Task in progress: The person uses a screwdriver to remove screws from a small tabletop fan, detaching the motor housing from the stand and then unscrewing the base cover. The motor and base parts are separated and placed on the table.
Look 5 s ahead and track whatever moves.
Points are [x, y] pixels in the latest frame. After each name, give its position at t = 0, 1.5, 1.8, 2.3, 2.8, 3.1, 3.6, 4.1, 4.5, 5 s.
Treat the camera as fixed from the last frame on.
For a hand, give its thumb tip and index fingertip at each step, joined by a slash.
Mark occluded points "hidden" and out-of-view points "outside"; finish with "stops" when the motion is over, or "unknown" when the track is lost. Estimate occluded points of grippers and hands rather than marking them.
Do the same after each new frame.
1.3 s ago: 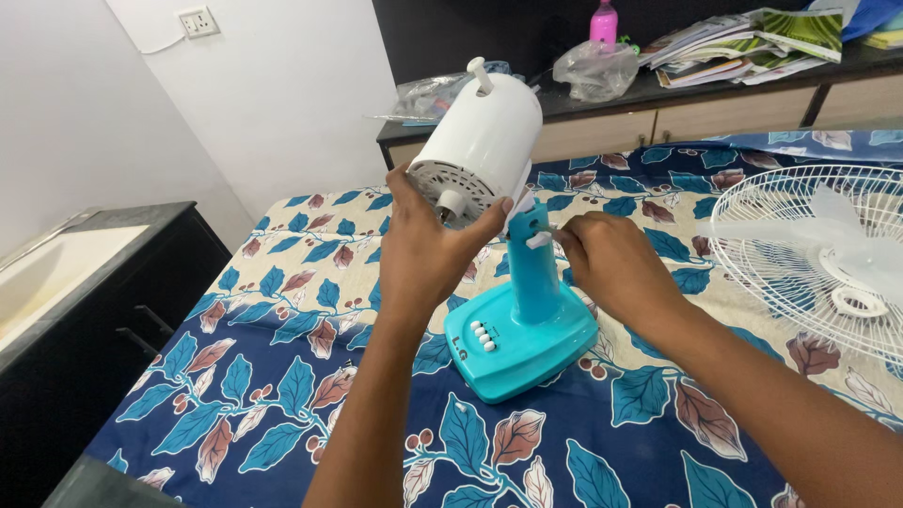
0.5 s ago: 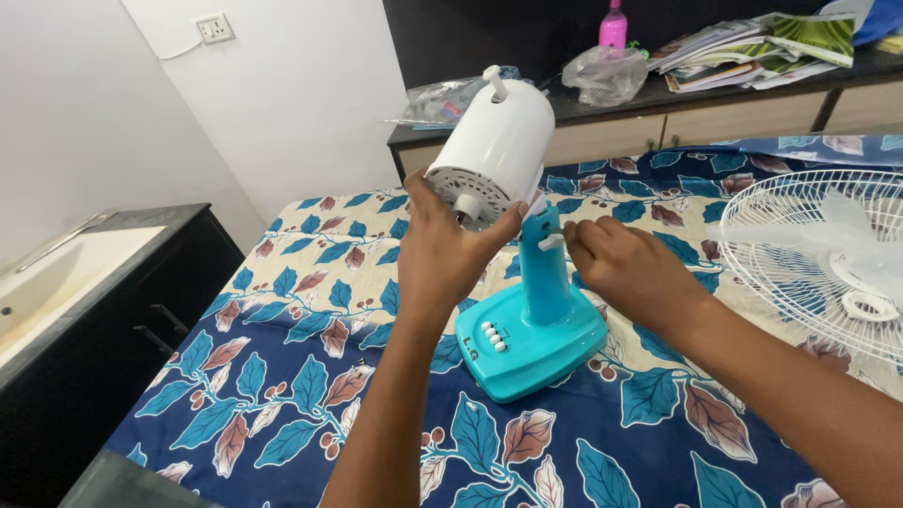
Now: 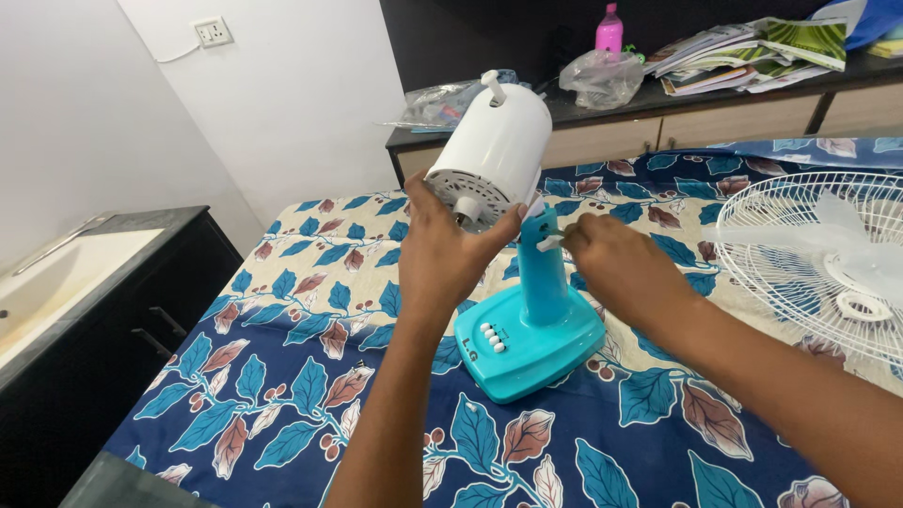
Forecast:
green-handled screwdriver: [560, 234] [577, 242] [575, 243] [574, 240] [579, 238] [567, 237] [582, 242] [564, 237] [578, 238] [587, 240]
right hand: [585, 260]/[575, 241] [571, 250]/[580, 244] [578, 250]/[574, 250] [576, 245]/[575, 247] [578, 238]/[580, 249] [572, 242]/[572, 239] [575, 247]/[592, 254] [602, 262]/[582, 233] [577, 241]/[577, 253] [584, 248]/[597, 260]

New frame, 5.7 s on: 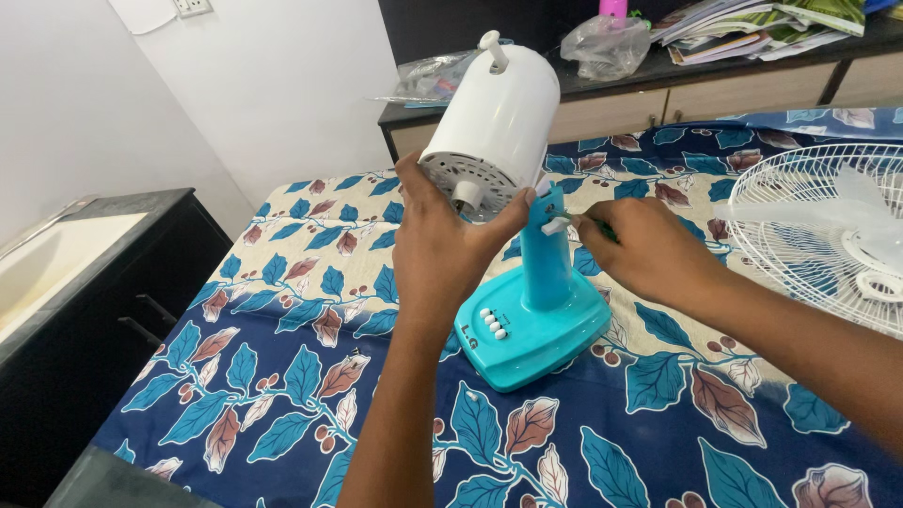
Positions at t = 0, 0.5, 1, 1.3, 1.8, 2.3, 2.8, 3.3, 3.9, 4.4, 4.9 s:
green-handled screwdriver: [587, 223] [571, 215] [581, 219] [572, 216] [572, 217] [581, 219] [566, 218] [578, 228] [573, 217] [585, 222] [593, 229]
right hand: [590, 231]/[600, 249] [610, 234]/[599, 213] [587, 231]/[578, 239] [615, 232]/[587, 202] [593, 236]/[586, 232] [593, 226]/[592, 229] [608, 251]/[588, 215] [576, 219]/[572, 257] [612, 239]/[600, 211] [586, 231]/[585, 227] [591, 225]/[587, 242]

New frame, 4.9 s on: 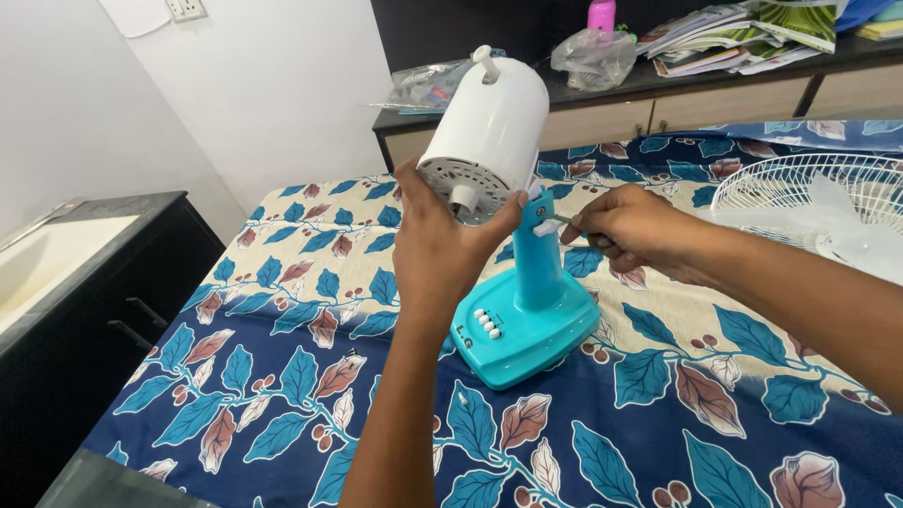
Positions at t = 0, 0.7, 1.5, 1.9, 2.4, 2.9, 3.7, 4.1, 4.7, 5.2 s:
green-handled screwdriver: [578, 227] [567, 217] [569, 223] [562, 216] [559, 256] [503, 323] [385, 346] [384, 349] [616, 185] [597, 228]
left hand: [522, 202]/[426, 163] [521, 198]/[428, 160] [522, 200]/[428, 161] [525, 195]/[428, 157] [523, 196]/[429, 157] [521, 202]/[425, 158] [521, 202]/[420, 165] [521, 205]/[419, 164] [519, 198]/[423, 159] [513, 159]/[394, 95]
right hand: [577, 223]/[573, 240] [572, 212]/[569, 243] [571, 229]/[562, 245] [606, 242]/[584, 210] [561, 270]/[565, 260] [507, 334]/[502, 318] [392, 348]/[391, 341] [377, 365]/[382, 342] [612, 191]/[601, 196] [588, 233]/[586, 225]

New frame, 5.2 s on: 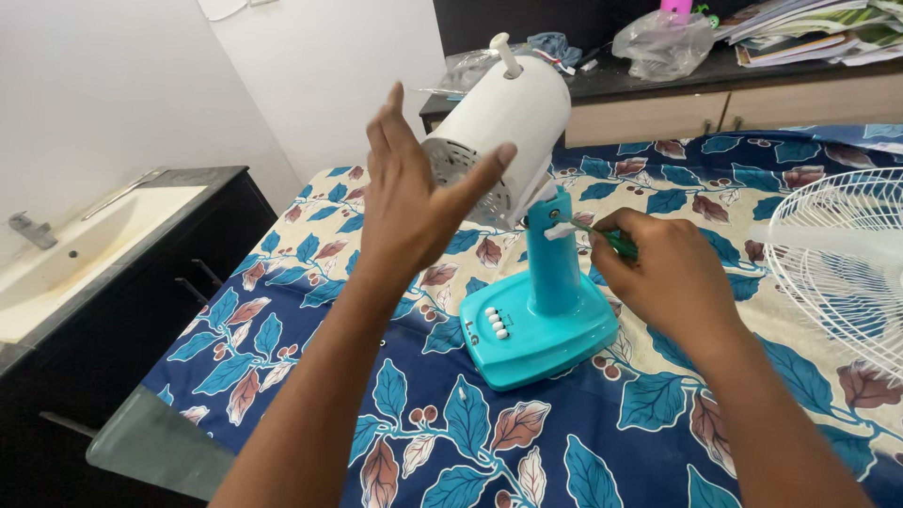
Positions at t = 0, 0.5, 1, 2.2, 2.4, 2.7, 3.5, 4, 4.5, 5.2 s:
green-handled screwdriver: [608, 240] [603, 243] [603, 241] [575, 234] [571, 230] [573, 233] [578, 244] [589, 244] [576, 231] [595, 230]
left hand: [509, 164]/[399, 94] [563, 92]/[473, 19] [554, 106]/[495, 62] [555, 112]/[498, 43] [553, 109]/[499, 43] [553, 109]/[497, 41] [549, 112]/[494, 45] [554, 114]/[495, 55] stops
right hand: [596, 245]/[598, 236] [591, 244]/[597, 242] [587, 240]/[595, 235] [581, 241]/[586, 251] [579, 249]/[584, 237] [572, 243]/[579, 231] [572, 248]/[575, 235] [581, 245]/[581, 248] [587, 232]/[578, 257] [577, 233]/[615, 262]

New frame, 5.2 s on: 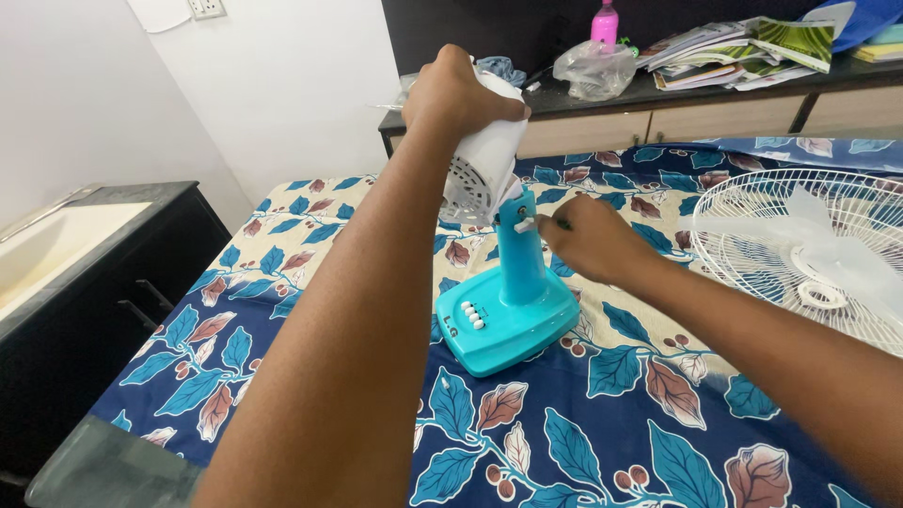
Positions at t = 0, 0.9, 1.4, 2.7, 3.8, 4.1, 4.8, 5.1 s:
green-handled screwdriver: [556, 222] [547, 218] [558, 218] [538, 215] [551, 221] [553, 227] [550, 220] [540, 219]
right hand: [541, 224]/[574, 249] [545, 226]/[542, 239] [553, 224]/[557, 226] [574, 239]/[570, 221] [554, 224]/[551, 247] [552, 235]/[551, 245] [551, 229]/[550, 244] [576, 240]/[571, 221]

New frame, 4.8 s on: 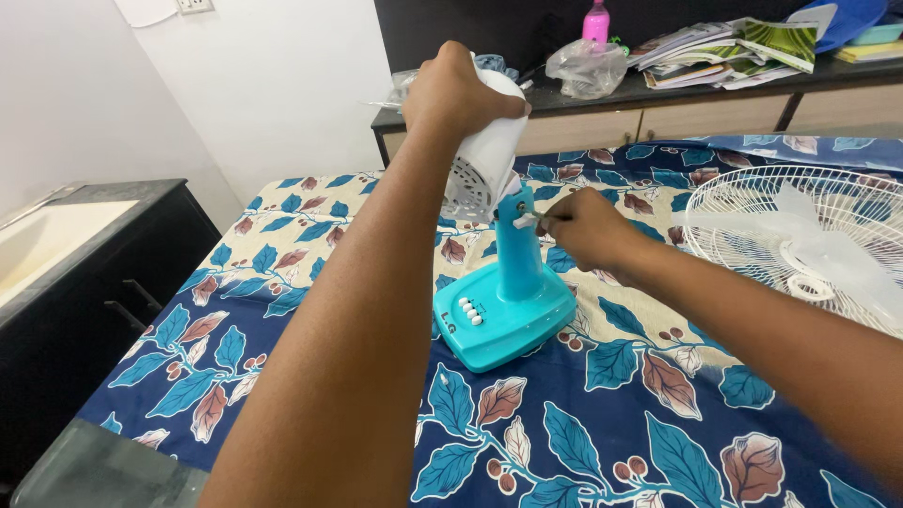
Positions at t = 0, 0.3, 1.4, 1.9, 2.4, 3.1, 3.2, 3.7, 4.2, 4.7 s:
right hand: [548, 226]/[546, 241] [572, 237]/[567, 218] [541, 212]/[566, 235] [571, 235]/[566, 220] [546, 225]/[544, 236] [557, 217]/[557, 237] [547, 225]/[538, 247] [582, 237]/[559, 201] [550, 223]/[543, 244] [561, 234]/[568, 223]

